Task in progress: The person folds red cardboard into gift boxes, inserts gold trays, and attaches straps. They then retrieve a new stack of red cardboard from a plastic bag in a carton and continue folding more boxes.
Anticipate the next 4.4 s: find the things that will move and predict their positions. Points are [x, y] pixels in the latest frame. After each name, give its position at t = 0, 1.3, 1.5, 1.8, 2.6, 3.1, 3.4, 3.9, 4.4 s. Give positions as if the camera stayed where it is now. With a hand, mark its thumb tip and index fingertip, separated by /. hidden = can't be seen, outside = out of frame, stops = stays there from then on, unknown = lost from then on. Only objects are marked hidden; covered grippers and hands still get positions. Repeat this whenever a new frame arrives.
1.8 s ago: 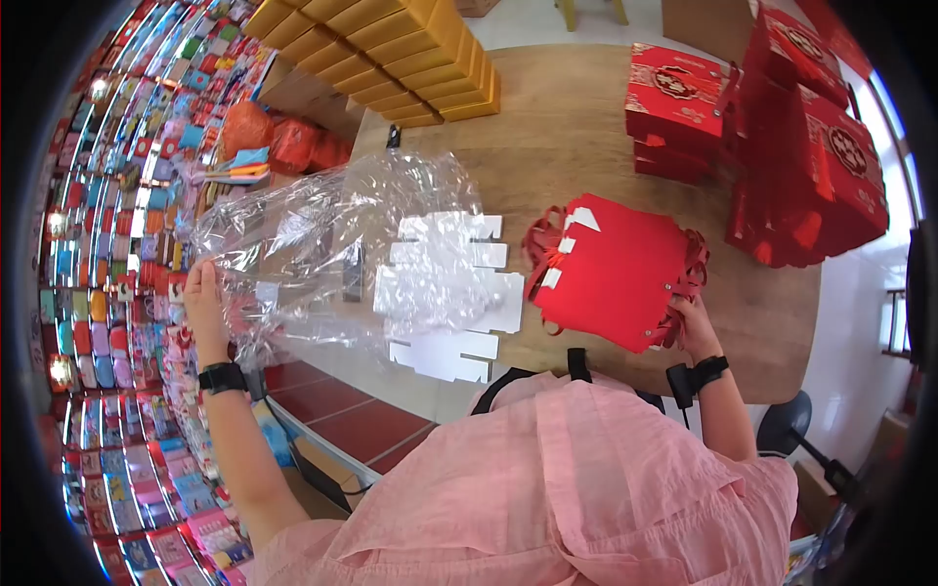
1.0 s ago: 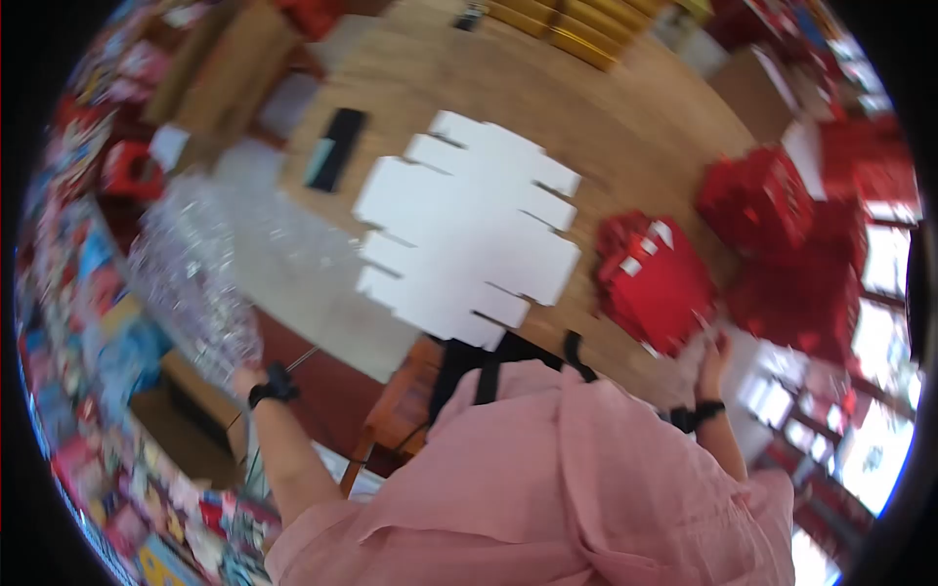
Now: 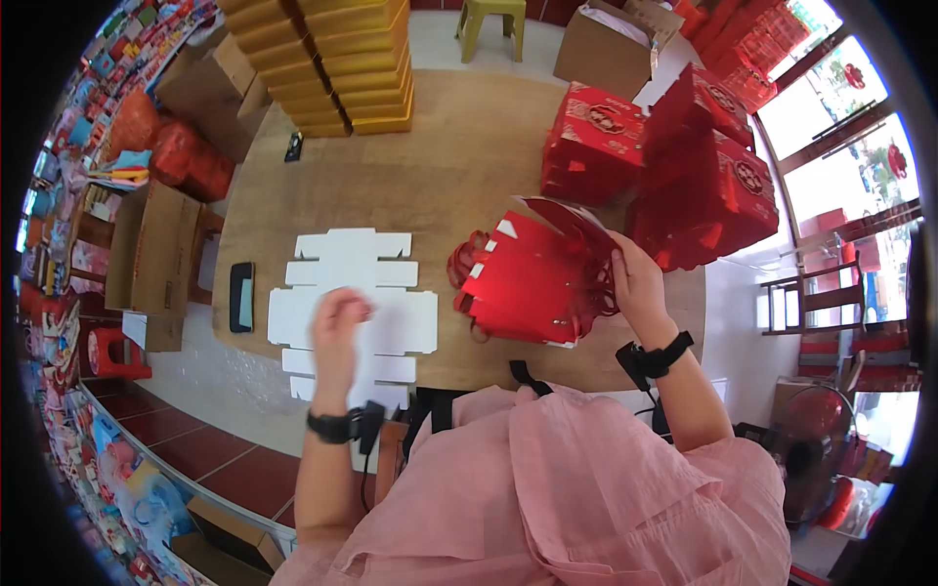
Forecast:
red gift box sleeve: [572, 227] [579, 258] [568, 250] [537, 266] [554, 284] [539, 295] [531, 299] [542, 297] [537, 274]
left hand: [356, 305]/[358, 293] [543, 302]/[557, 280] [533, 292]/[521, 225] [528, 248]/[484, 192] [543, 282]/[529, 234] [513, 303]/[516, 299] [513, 296]/[520, 265] [531, 306]/[527, 258] [529, 259]/[514, 236]
right hand: [612, 256]/[606, 233] [626, 242]/[619, 216] [624, 271]/[607, 216] [604, 301]/[581, 243] [593, 283]/[602, 256] [589, 327]/[584, 304] [569, 313]/[569, 298] [582, 289]/[583, 275] [570, 271]/[577, 242]

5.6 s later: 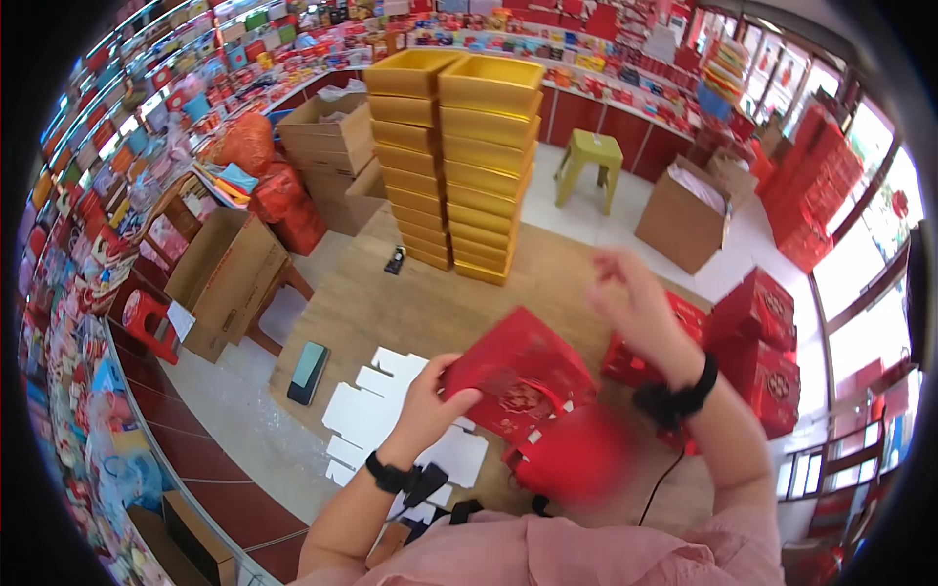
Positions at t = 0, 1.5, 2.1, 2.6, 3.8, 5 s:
red gift box sleeve: [519, 377] [540, 394] [572, 406] [590, 426] [684, 317] [684, 317]
gold tray: [492, 81] [682, 454] [688, 445] hidden hidden hidden
left hand: [477, 392]/[468, 364] [494, 408]/[518, 426] [537, 430]/[555, 445] [556, 449]/[562, 432] [653, 309]/[642, 311] [550, 478]/[571, 447]
right hand: [590, 297]/[597, 252] [701, 500]/[706, 501] [689, 489]/[699, 469] [705, 438]/[695, 435] [650, 480]/[650, 471] [615, 448]/[617, 433]

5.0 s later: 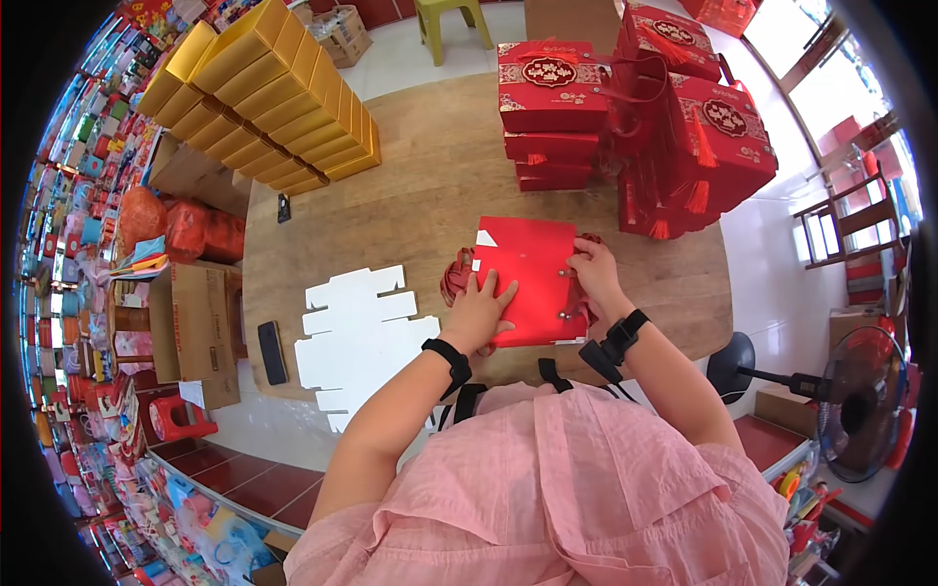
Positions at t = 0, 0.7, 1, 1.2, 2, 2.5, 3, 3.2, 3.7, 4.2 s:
red gift box sleeve: [526, 278] [537, 231] [498, 242] [496, 242] [500, 253] [533, 282] [533, 291] [534, 289] [524, 293] [518, 298]
left hand: [509, 327]/[514, 283] [496, 308]/[436, 263] [474, 267]/[461, 235] [506, 282]/[484, 227] [461, 270]/[461, 254] [514, 302]/[472, 237] [509, 310]/[489, 268] [500, 301]/[481, 267] [488, 295]/[487, 288] [498, 309]/[497, 259]
right hand: [563, 263]/[560, 246] [587, 245]/[576, 242] [534, 308]/[520, 301] [520, 315]/[511, 296] [580, 319]/[591, 259] [566, 292]/[576, 238] [567, 304]/[568, 264] [561, 300]/[567, 257] [573, 327]/[563, 301] [540, 315]/[536, 282]

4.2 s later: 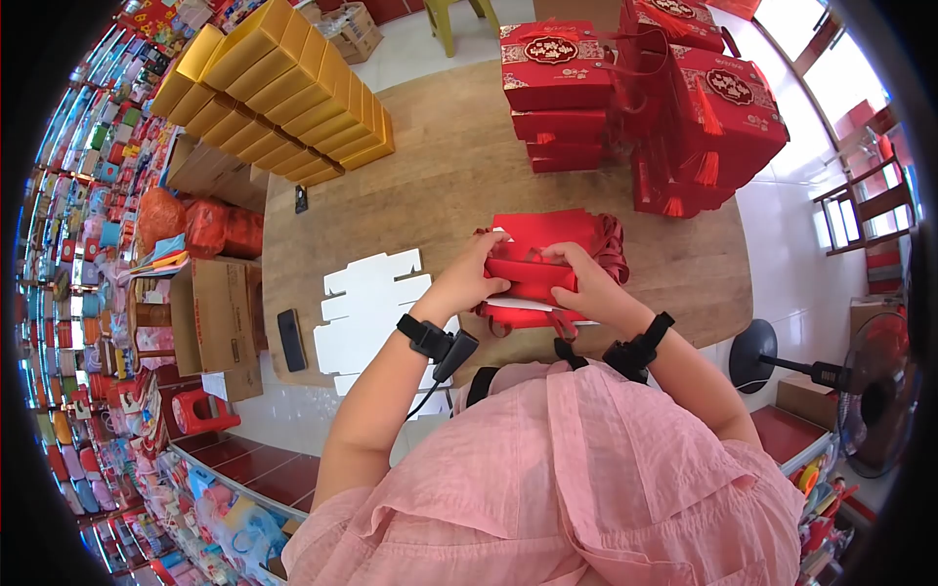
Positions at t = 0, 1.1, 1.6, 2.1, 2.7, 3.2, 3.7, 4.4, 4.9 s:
red gift box sleeve: [531, 275] [532, 272] [539, 267] [337, 244] [247, 248] [331, 213] [391, 217] [416, 189] [410, 191]
gold tray: [246, 41] [246, 41] [246, 41] [246, 41] [288, 107] [444, 154] [500, 146] hidden hidden
left hand: [510, 286]/[508, 236] [519, 278]/[493, 232] [525, 288]/[499, 246] [308, 296]/[295, 269] [225, 305]/[248, 282] [283, 269]/[322, 254] [326, 270]/[374, 268] [344, 243]/[387, 225] [333, 243]/[360, 213]
right hand: [552, 291]/[548, 257] [557, 278]/[557, 245] [560, 271]/[564, 231] [273, 119]/[275, 74] [328, 90]/[324, 72] [575, 196]/[585, 176] [620, 194]/[627, 180] [562, 103]/[568, 63] [592, 85]/[589, 36]

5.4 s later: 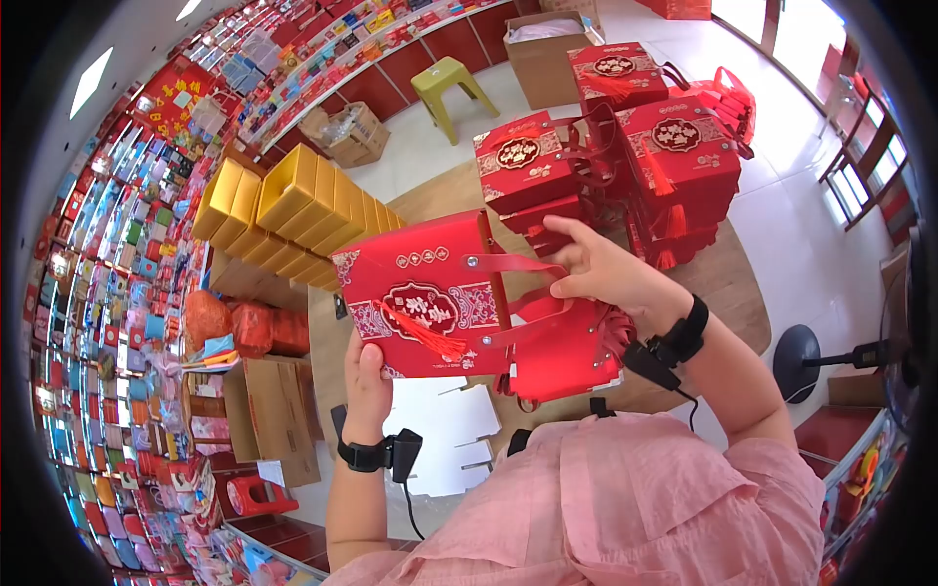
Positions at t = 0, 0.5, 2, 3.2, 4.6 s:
red gift box sleeve: [422, 297] [500, 123] [515, 145] stops
red gift box sleeve: [560, 352] [560, 352] [559, 325] [564, 365] [543, 330]
left hand: [364, 341]/[374, 305] [447, 147]/[472, 157] [512, 336]/[511, 334] [522, 371]/[535, 362] [496, 345]/[497, 333]
right hand: [559, 294]/[550, 225] [707, 208]/[703, 169] [604, 311]/[611, 317] [612, 306]/[592, 313] [600, 296]/[584, 292]

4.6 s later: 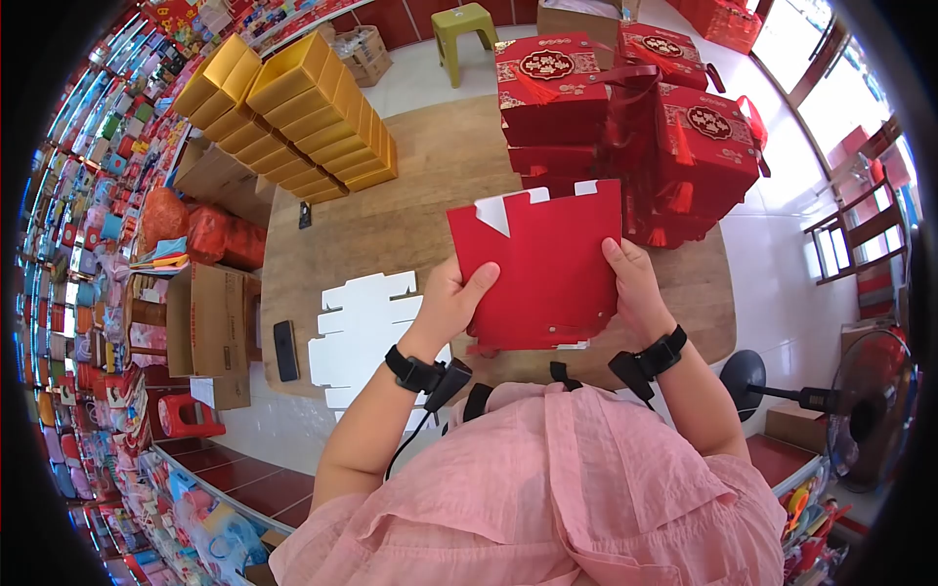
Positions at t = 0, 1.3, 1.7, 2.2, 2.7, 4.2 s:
red gift box sleeve: [539, 264] [527, 302] [528, 292] [528, 282] [523, 280] [520, 302]
left hand: [491, 265]/[491, 255] [500, 315]/[494, 290] [501, 294]/[488, 266] [497, 280]/[483, 249] [484, 257]/[480, 238] [509, 306]/[494, 288]
right hand: [605, 243]/[587, 238] [557, 303]/[552, 275] [557, 289]/[558, 262] [555, 285]/[559, 244] [554, 280]/[557, 237] [556, 309]/[550, 280]

